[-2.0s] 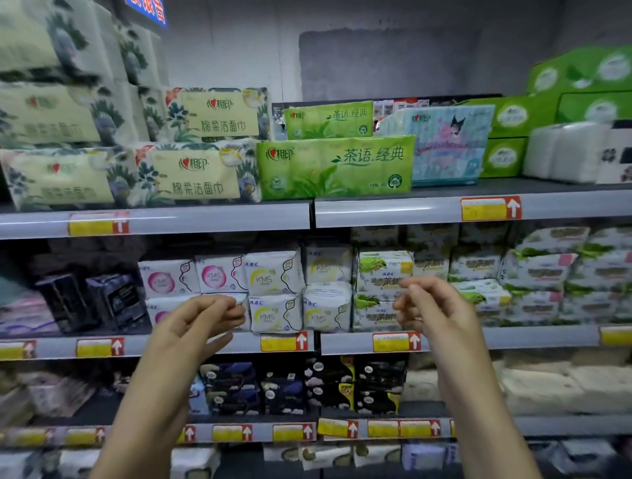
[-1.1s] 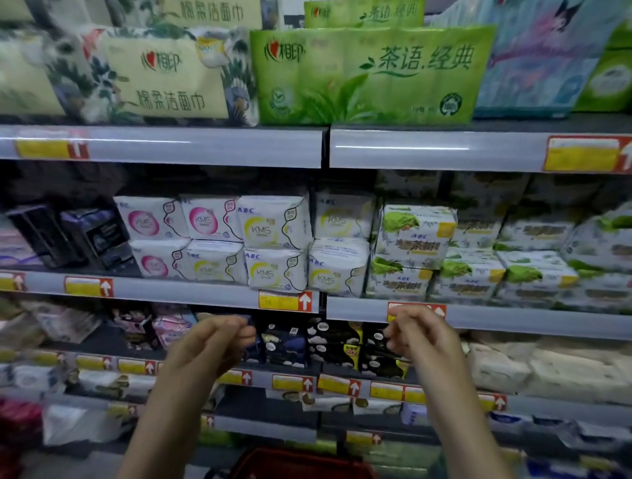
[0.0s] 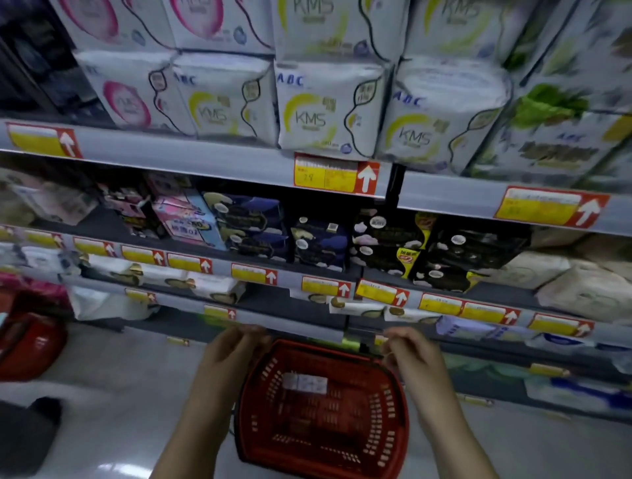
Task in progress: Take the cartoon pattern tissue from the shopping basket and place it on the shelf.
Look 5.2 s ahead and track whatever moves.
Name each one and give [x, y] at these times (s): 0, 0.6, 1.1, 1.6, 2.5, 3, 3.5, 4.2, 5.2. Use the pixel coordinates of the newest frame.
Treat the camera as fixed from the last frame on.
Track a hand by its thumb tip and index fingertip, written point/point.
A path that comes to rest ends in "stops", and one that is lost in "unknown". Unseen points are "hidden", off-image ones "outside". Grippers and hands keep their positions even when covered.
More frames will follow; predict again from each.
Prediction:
blue and pink cartoon tissue pack: [305, 383] [305, 383] [305, 383] [305, 383] [305, 383] [302, 387] [312, 391] [320, 385] [389, 371]
left hand: [261, 329]/[272, 333] [272, 368]/[278, 370] [278, 365]/[282, 369] [282, 389]/[286, 393] [297, 383]/[287, 372] [293, 397]/[292, 383] [288, 401]/[282, 381] [297, 396]/[301, 374] [331, 354]/[337, 307]
right hand: [391, 338]/[379, 338] [351, 371]/[345, 369] [349, 376]/[342, 375] [336, 393]/[338, 388] [323, 404]/[327, 375] [322, 402]/[317, 384] [325, 402]/[329, 388] [341, 379]/[342, 369] [445, 328]/[439, 289]

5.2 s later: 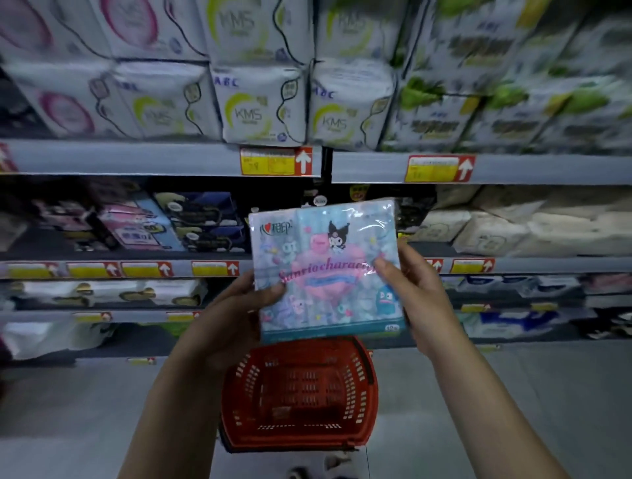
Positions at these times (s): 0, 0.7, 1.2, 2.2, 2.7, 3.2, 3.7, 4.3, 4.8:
blue and pink cartoon tissue pack: [327, 271] [415, 77] hidden hidden hidden hidden hidden hidden hidden
left hand: [293, 297]/[295, 270] [272, 164]/[279, 154] [257, 87]/[282, 104] unknown
right hand: [376, 265]/[370, 241] [471, 118]/[450, 109] [506, 59]/[482, 50] outside outside outside outside outside outside

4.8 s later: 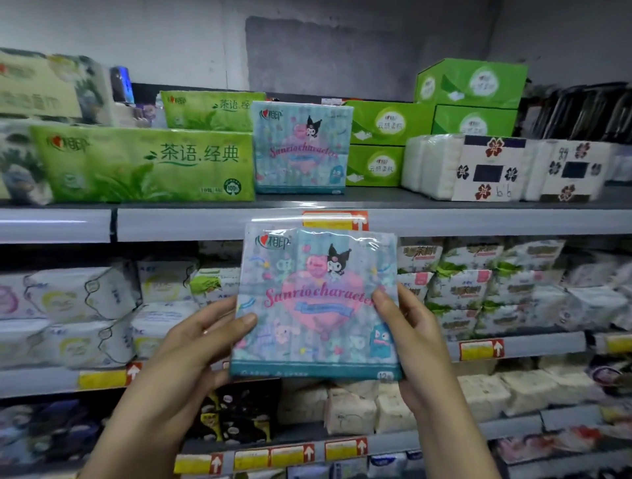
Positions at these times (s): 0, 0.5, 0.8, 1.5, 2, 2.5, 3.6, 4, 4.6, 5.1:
blue and pink cartoon tissue pack: [317, 301] [368, 279] [377, 263] [335, 164] [314, 143] [311, 156] [308, 155] stops
left hand: [262, 335]/[260, 301] [343, 306]/[322, 282] [357, 284]/[330, 261] [290, 180]/[291, 170] [268, 154]/[266, 163] [269, 160]/[258, 145] [267, 166]/[260, 170] [262, 175]/[261, 172] [263, 175]/[261, 172] [264, 176]/[259, 164]
right hand: [372, 298]/[363, 281] [426, 269]/[411, 256] [439, 253]/[421, 244] [387, 187]/[382, 164] [354, 160]/[353, 138] [347, 172]/[344, 153] [350, 176]/[355, 160] [350, 176]/[349, 158] [351, 173]/[352, 158] [348, 170]/[355, 158]

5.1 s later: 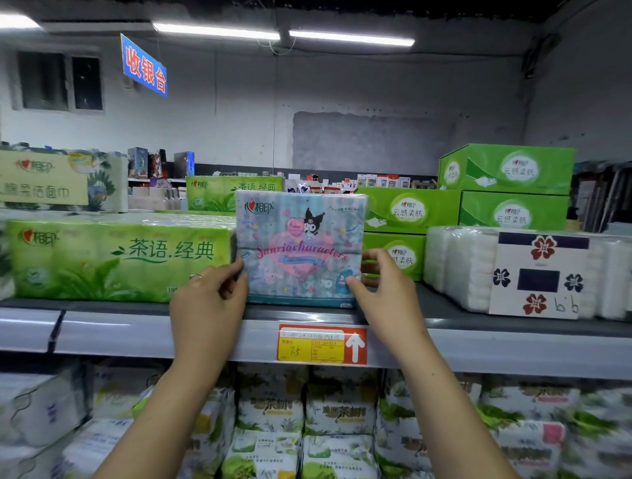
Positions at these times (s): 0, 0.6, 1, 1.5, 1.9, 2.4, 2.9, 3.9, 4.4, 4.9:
left hand: [244, 275]/[242, 260] [240, 271]/[239, 262] [241, 287]/[245, 280] [230, 356]/[245, 339] outside/[237, 396] outside/[193, 464] unknown
right hand: [346, 271]/[354, 257] [356, 266]/[361, 252] [372, 271]/[365, 265] [424, 304]/[415, 295] [434, 356]/[421, 345] [446, 429]/[430, 413] outside outside outside outside

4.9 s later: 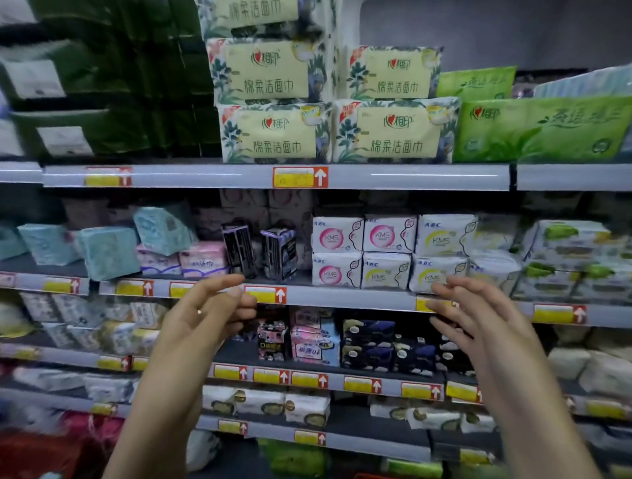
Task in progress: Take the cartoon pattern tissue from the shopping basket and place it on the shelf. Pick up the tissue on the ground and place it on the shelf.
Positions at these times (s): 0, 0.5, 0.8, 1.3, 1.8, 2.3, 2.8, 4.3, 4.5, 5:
pale green leaf-print facial tissue pack: hidden hidden hidden outside outside outside outside [254, 411] [247, 381] [242, 328]
left hand: [233, 288]/[249, 278] [218, 308]/[224, 302] [216, 346]/[223, 342] [229, 442]/[232, 439] outside outside outside [230, 441]/[214, 403] [218, 404]/[208, 371] [198, 328]/[218, 316]
right hand: [450, 285]/[443, 279] [388, 305]/[382, 301] [348, 336]/[342, 336] [304, 426]/[301, 427] outside outside outside [279, 390]/[282, 399] [280, 359]/[280, 370] [294, 336]/[303, 340]

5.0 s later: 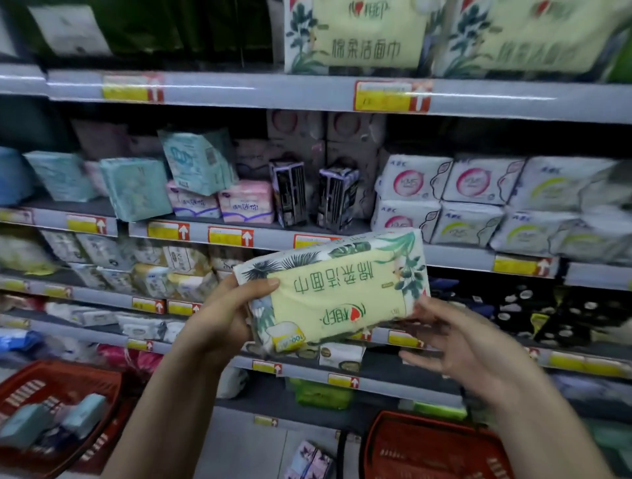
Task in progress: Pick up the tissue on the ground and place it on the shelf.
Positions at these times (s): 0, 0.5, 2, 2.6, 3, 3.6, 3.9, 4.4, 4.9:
pale green leaf-print facial tissue pack: [334, 290] [465, 254] [611, 248] [612, 234] [617, 183] outside outside outside outside
left hand: [282, 290]/[288, 271] [402, 253]/[407, 256] [601, 205]/[502, 204] [562, 201]/[502, 195] [505, 189]/[498, 175] [593, 180]/[494, 174] [631, 66]/[515, 79] outside outside
right hand: [422, 310]/[403, 307] [551, 304]/[491, 275] outside/[606, 215] outside outside outside outside outside outside

